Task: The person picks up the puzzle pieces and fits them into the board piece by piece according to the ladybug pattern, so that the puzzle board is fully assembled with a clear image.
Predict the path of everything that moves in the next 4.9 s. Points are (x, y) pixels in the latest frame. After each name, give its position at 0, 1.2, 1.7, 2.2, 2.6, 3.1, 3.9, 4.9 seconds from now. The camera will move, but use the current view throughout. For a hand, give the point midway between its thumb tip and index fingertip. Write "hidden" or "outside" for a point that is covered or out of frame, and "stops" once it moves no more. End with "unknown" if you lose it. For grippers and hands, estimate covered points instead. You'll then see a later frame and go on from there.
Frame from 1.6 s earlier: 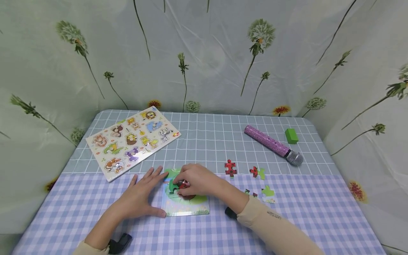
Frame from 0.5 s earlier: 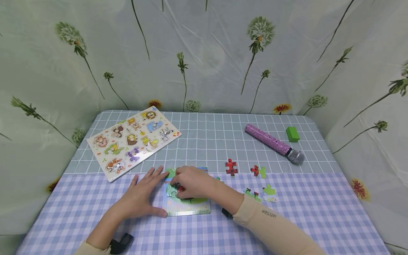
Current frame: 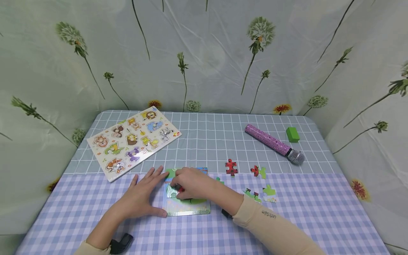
right hand: (172, 194) (175, 189) (195, 178) (213, 169) (220, 165) (228, 166) stops

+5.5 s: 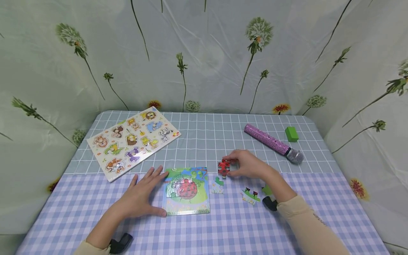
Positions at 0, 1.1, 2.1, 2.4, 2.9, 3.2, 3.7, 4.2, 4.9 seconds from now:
red spotted puzzle piece: (224, 168) (204, 177) (191, 186) (189, 188) (188, 188) stops
right hand: (223, 168) (203, 179) (191, 187) (188, 190) (185, 191) stops

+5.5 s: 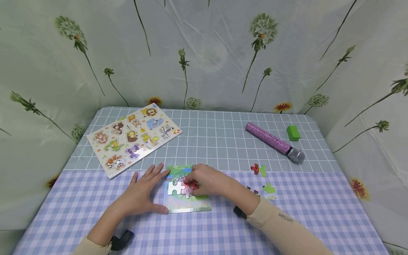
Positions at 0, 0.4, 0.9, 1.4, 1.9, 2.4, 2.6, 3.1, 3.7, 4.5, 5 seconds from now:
red and green puzzle piece: (259, 169) (259, 169) (259, 169) (259, 169) (259, 169) (259, 169) (259, 169) (259, 169) (259, 169) (256, 170) (243, 171)
right hand: (186, 191) (186, 193) (186, 193) (185, 192) (215, 176) (247, 169) (253, 169) (257, 171) (257, 172) (255, 172) (244, 174)

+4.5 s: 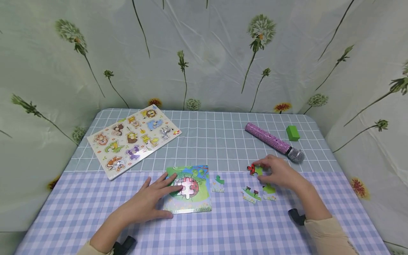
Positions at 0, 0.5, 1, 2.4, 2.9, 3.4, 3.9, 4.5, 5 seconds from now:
red and green puzzle piece: (255, 170) (243, 172) (229, 175) (199, 185) stops
right hand: (255, 172) (243, 174) (229, 178) (198, 188) stops

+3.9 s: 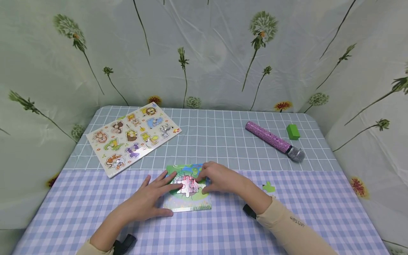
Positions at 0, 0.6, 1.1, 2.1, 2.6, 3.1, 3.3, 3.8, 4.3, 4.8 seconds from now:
right hand: (198, 190) (198, 190) (198, 190) (202, 186) (214, 184) (217, 186) stops

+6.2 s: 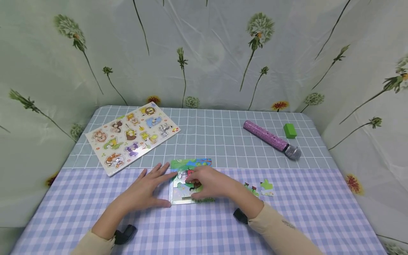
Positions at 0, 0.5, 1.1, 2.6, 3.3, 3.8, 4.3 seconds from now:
pale blue and green corner puzzle piece: (187, 190) (181, 192) stops
right hand: (187, 192) (179, 195) (178, 194) (178, 196) (178, 196) (178, 193) (181, 194)

